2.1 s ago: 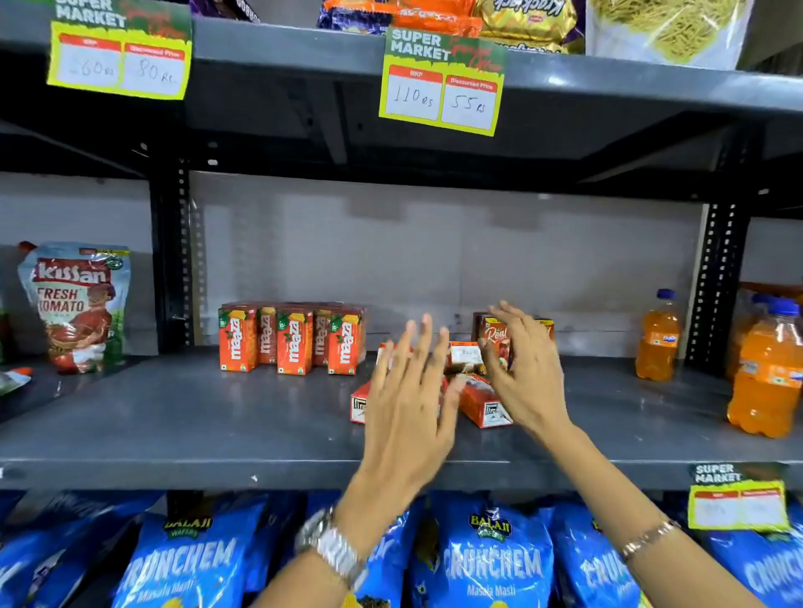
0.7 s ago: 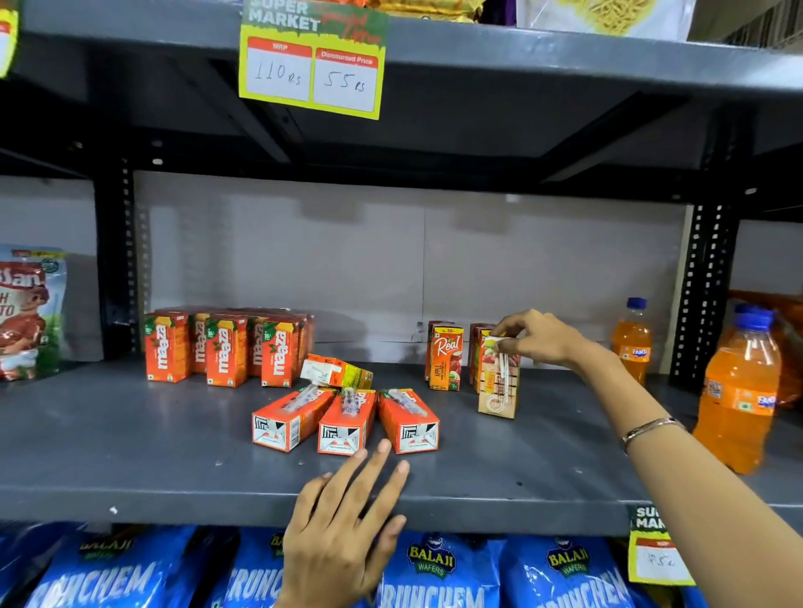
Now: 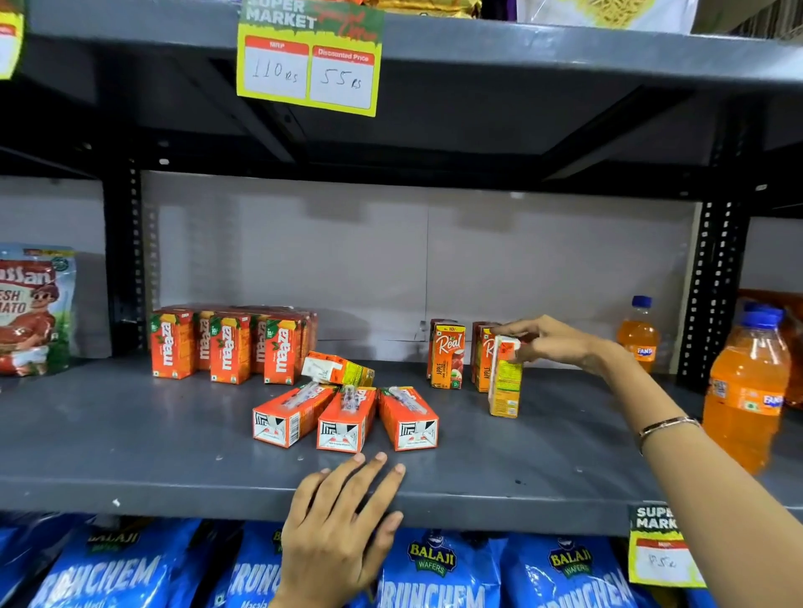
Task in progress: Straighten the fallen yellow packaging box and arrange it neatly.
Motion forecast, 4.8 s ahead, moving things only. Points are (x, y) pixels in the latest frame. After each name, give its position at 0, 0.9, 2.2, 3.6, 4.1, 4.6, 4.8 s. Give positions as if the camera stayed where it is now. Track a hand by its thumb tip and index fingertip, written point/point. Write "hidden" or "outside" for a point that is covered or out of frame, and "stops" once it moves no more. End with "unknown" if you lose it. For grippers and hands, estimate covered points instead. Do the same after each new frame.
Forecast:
yellow-orange Real juice carton: (338, 371) (338, 371) (372, 355) (461, 373) stops
left hand: (396, 501)/(397, 458) (397, 502)/(399, 456) (397, 502)/(410, 475) (394, 501)/(399, 461) stops
right hand: (509, 355)/(489, 331) (511, 354)/(501, 332) (387, 338)/(379, 326) (458, 344)/(450, 324) (446, 344)/(456, 328) (439, 345)/(452, 329) (440, 347)/(450, 327)

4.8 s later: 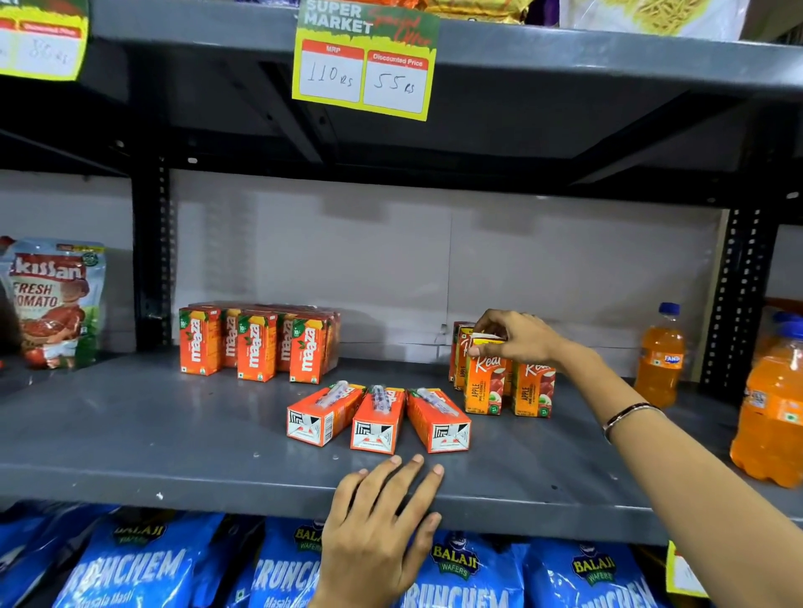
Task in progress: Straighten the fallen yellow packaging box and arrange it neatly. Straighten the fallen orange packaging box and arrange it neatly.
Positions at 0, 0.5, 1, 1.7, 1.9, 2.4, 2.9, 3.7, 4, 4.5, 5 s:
orange Maaza juice carton: (324, 412) (324, 412) (325, 413) (156, 358) (143, 358) (140, 360) (142, 359) (148, 360) stops
left hand: (432, 503)/(435, 460) (431, 503)/(434, 461) (202, 477)/(196, 426) (68, 458)/(75, 409) (73, 458)/(71, 398) (69, 455)/(74, 402) (66, 461)/(78, 407) (66, 461)/(78, 410) (83, 471)/(76, 414) (169, 467)/(165, 411) (166, 474)/(168, 419)
right hand: (468, 350)/(477, 331) (408, 330)/(414, 319) (321, 397)/(342, 392) (162, 355)/(168, 315) (149, 360)/(156, 320) (152, 339)/(145, 321) (127, 342)/(149, 317) (126, 356)/(158, 310) (280, 342)/(287, 316) (380, 399)/(381, 395) (365, 406)/(380, 394)

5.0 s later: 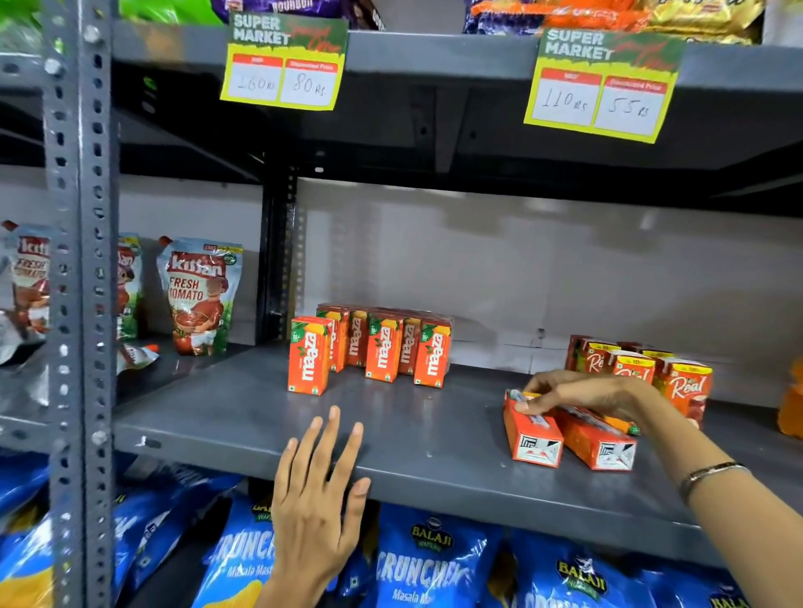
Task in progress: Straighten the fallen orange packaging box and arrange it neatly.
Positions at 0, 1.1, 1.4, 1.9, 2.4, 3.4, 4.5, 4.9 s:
orange Maaza juice carton: (532, 429) (368, 360) stops
orange Maaza juice carton: (595, 438) (595, 438) (595, 438) (595, 438) (595, 438) (588, 435) (429, 370) (432, 371)
left hand: (358, 465)/(355, 414) (345, 476)/(333, 420) (346, 476)/(334, 420) (347, 476)/(334, 420) (347, 477)/(335, 421) (404, 477)/(394, 421) (390, 482)/(380, 429) (390, 483)/(381, 431)
right hand: (520, 417)/(520, 405) (378, 337)/(368, 316) (361, 338)/(365, 321) (365, 353)/(357, 323) (360, 355)/(372, 329) (570, 418)/(577, 421) (421, 366)/(436, 333) (422, 352)/(426, 330)

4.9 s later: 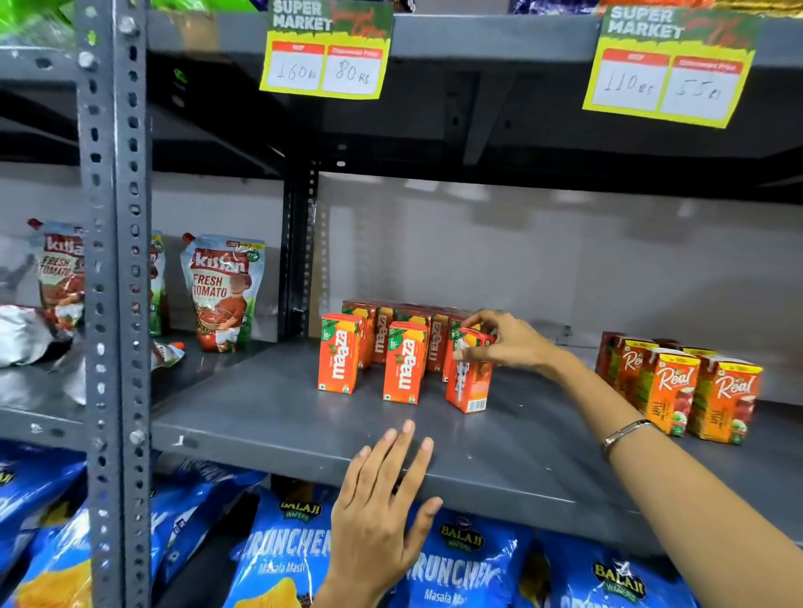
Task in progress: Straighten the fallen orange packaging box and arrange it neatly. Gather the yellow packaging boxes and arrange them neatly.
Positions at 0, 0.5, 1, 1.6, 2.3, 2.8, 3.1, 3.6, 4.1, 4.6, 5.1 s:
orange Maaza juice carton: (340, 353) (340, 353) (340, 353) (340, 353) (358, 355) (367, 360) (361, 369) (355, 379) (348, 379) stops
orange Maaza juice carton: (405, 362) (405, 362) (405, 362) (405, 362) (405, 362) (404, 366) (401, 376) (400, 386) (391, 385) stops
orange Maaza juice carton: (468, 370) (468, 370) (469, 371) (468, 372) (449, 368) (442, 369) (441, 381) (444, 392) stops
left hand: (433, 486)/(422, 431) (433, 484)/(421, 431) (432, 484)/(421, 432) (430, 482)/(420, 421) (362, 377)/(360, 325) (372, 383)/(370, 322) (365, 391)/(367, 330) (359, 404)/(357, 337) (354, 366)/(306, 289) (662, 395)/(625, 331) (678, 407)/(650, 363)
right hand: (456, 350)/(458, 327) (467, 358)/(455, 325) (461, 365)/(464, 332) (470, 393)/(482, 353) (448, 388)/(457, 358) (440, 392)/(445, 365) (438, 402)/(443, 374) (439, 415)/(446, 381) (487, 404)/(500, 369) (761, 413)/(780, 389) (716, 418)/(705, 394)

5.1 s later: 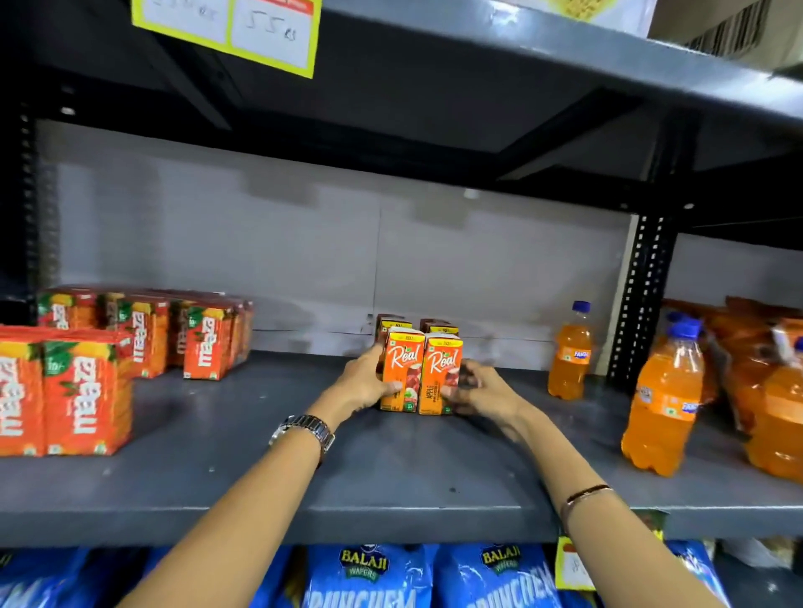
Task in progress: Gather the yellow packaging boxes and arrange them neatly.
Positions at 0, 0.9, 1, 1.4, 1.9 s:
yellow-orange Real juice carton: (439, 375) (462, 415) (462, 417) (461, 418) (456, 424)
yellow-orange Real juice carton: (401, 370) (411, 409) (412, 409) (409, 412) (403, 416)
left hand: (406, 384)/(396, 343) (408, 427)/(398, 360) (408, 429)/(398, 359) (410, 429)/(398, 360) (319, 314)/(296, 265)
right hand: (440, 392)/(442, 370) (462, 430)/(456, 403) (462, 432)/(457, 405) (461, 434)/(453, 409) (516, 325)/(544, 295)

